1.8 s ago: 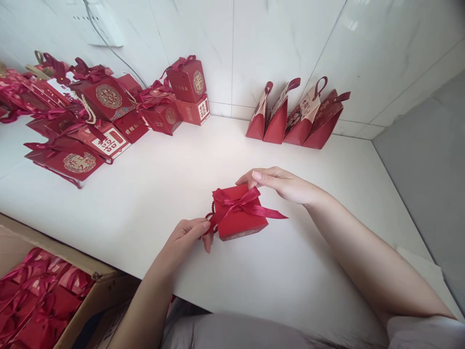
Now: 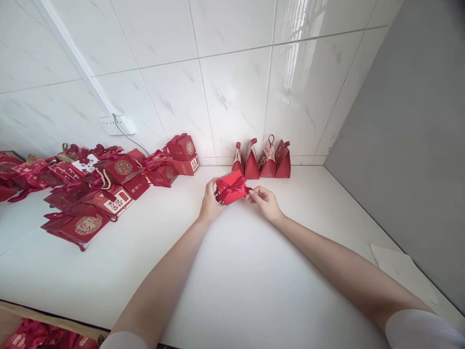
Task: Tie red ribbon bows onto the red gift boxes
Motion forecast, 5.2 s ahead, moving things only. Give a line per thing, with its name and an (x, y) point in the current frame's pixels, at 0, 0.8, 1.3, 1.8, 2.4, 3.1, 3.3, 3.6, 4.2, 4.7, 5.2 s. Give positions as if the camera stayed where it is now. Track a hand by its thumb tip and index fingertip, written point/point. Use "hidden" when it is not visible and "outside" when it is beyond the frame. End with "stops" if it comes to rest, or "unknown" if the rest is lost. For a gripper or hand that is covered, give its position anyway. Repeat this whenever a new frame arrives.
left hand: (233, 202)/(217, 179) (229, 197)/(213, 177) (231, 197)/(214, 177) (239, 208)/(227, 179) (230, 193)/(231, 192) (227, 193)/(216, 199) (228, 194)/(217, 197) (227, 189)/(223, 191) (232, 196)/(227, 183) (230, 196)/(221, 193) (229, 193)/(222, 196)
right hand: (250, 192)/(252, 197) (247, 195)/(248, 206) (256, 187)/(252, 193) (250, 196)/(247, 179) (247, 200)/(243, 181) (245, 206)/(242, 182) stops

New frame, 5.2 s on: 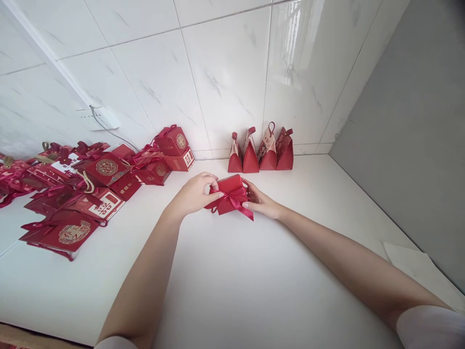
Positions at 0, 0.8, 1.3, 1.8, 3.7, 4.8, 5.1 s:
left hand: (224, 194)/(217, 196) (211, 184)/(206, 186) (217, 206)/(211, 211) (218, 211)/(210, 215) unknown

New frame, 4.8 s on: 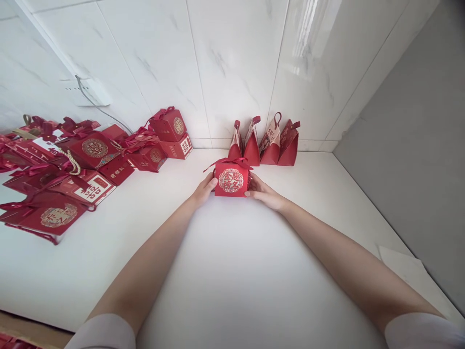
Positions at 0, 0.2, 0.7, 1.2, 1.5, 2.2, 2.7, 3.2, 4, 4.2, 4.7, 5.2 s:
red gift box with bow and cord handles: (232, 178) (231, 179) (237, 170) (231, 173) (233, 177) (230, 182) (231, 181) (238, 182) (234, 181) stops
left hand: (216, 178)/(223, 173) (216, 178)/(223, 172) (222, 179)/(216, 171) (221, 178)/(219, 171) (218, 179)/(223, 174) (222, 181)/(226, 173) (214, 175)/(224, 169) (226, 185)/(224, 167) (219, 179)/(222, 165) stops
right hand: (244, 193)/(240, 169) (244, 193)/(242, 169) (242, 188)/(255, 161) (245, 183)/(245, 169) (245, 184)/(242, 168) (241, 193)/(244, 167) (243, 190)/(244, 168) (240, 189)/(238, 173) (246, 185)/(242, 166) (247, 182)/(242, 167) (249, 179)/(242, 171) unknown

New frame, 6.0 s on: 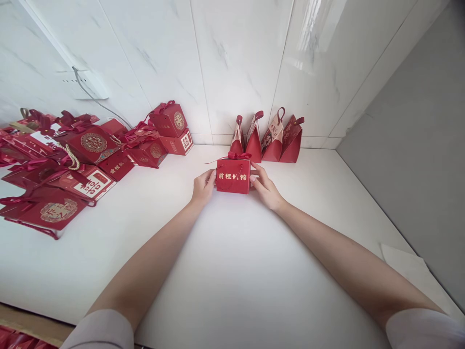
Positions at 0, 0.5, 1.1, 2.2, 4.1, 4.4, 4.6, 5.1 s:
red gift box with bow and cord handles: (233, 175) (231, 176) (237, 174) (220, 169) (231, 176) (231, 177) (221, 164) (221, 162)
left hand: (216, 171)/(222, 172) (233, 183)/(208, 157) (223, 175)/(228, 169) (199, 168)/(215, 168) (220, 177)/(225, 166) unknown
right hand: (252, 177)/(250, 163) (246, 180)/(251, 178) (249, 180)/(245, 167) (253, 181)/(252, 171) (248, 182)/(250, 160) (248, 180)/(250, 161) (249, 179)/(255, 159) (251, 176)/(252, 162)

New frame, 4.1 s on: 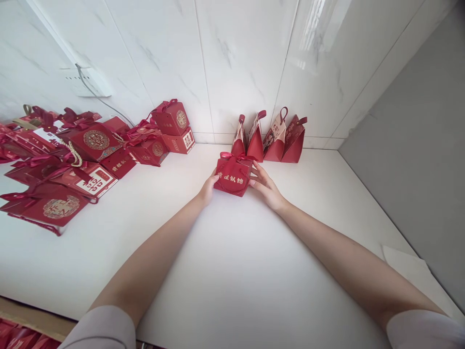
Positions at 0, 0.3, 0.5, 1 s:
red gift box with bow and cord handles: (233, 174) (233, 176) (223, 163) (223, 161)

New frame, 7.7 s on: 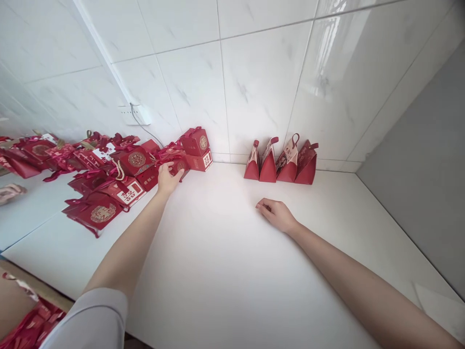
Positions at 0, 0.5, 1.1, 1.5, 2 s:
red gift box with bow and gold emblem: (195, 142) (195, 140) (240, 186) (252, 195) (252, 195)
left hand: (183, 170)/(174, 162) (204, 143)/(186, 132) (240, 197)/(227, 186) (229, 199)/(229, 200) (219, 194)/(226, 205)
right hand: (260, 206)/(259, 212) (259, 204)/(258, 210) (268, 195)/(265, 204) (274, 191)/(271, 182) (265, 197)/(258, 194)

